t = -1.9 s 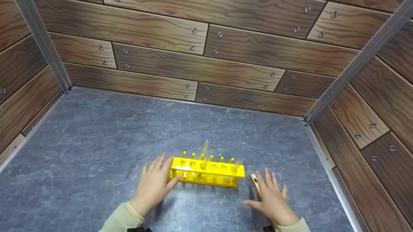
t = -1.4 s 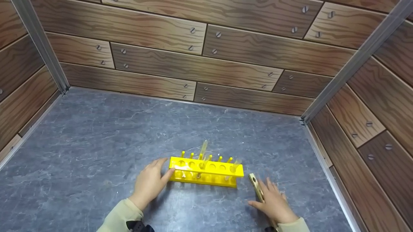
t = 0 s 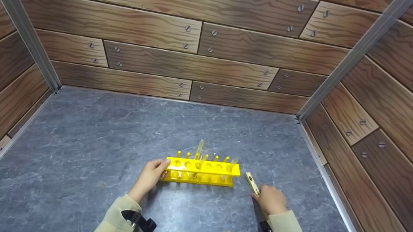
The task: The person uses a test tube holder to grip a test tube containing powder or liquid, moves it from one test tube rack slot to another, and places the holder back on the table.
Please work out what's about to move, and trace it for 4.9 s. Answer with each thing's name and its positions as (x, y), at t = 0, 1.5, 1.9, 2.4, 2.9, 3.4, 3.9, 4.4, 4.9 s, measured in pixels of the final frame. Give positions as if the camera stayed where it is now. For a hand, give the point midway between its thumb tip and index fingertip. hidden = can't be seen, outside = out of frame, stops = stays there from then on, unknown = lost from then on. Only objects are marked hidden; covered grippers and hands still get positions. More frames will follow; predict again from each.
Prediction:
wooden test tube holder: (254, 185) (256, 182) (254, 181) (256, 179) (256, 178) (255, 177) (256, 175) (257, 173) (257, 171)
right hand: (261, 199) (263, 197) (263, 193) (264, 189) (264, 185) (263, 184) (264, 183) (265, 181) (266, 179)

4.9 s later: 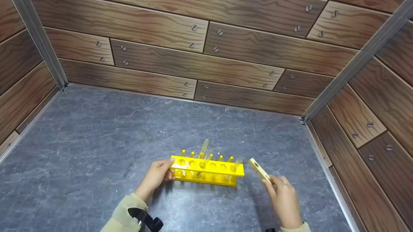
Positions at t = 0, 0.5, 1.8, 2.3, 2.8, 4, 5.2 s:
wooden test tube holder: (261, 171) (260, 168) (258, 167) (257, 167) (254, 165) (248, 163) (241, 162)
right hand: (270, 180) (268, 177) (267, 176) (266, 175) (263, 173) (257, 172) (249, 171)

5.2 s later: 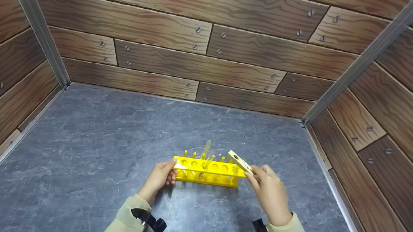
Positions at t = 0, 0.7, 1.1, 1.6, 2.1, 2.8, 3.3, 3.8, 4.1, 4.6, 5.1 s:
wooden test tube holder: (243, 163) (238, 162) (236, 162) (232, 161) (228, 160) (223, 160) (220, 160) (219, 160) stops
right hand: (251, 173) (247, 172) (244, 171) (241, 169) (238, 169) (232, 169) (230, 170) stops

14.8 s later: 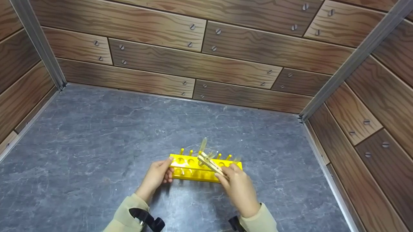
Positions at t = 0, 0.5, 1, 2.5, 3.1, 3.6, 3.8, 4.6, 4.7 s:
wooden test tube holder: (212, 164) (214, 164) (214, 164) (214, 160) (210, 160) (208, 161) (207, 161) stops
glass test tube with dark powder: (206, 159) (207, 158) (208, 157) (205, 154) (202, 155) (200, 156) stops
right hand: (223, 175) (224, 174) (225, 174) (224, 170) (220, 171) (218, 171) (218, 171) (215, 170) (214, 170)

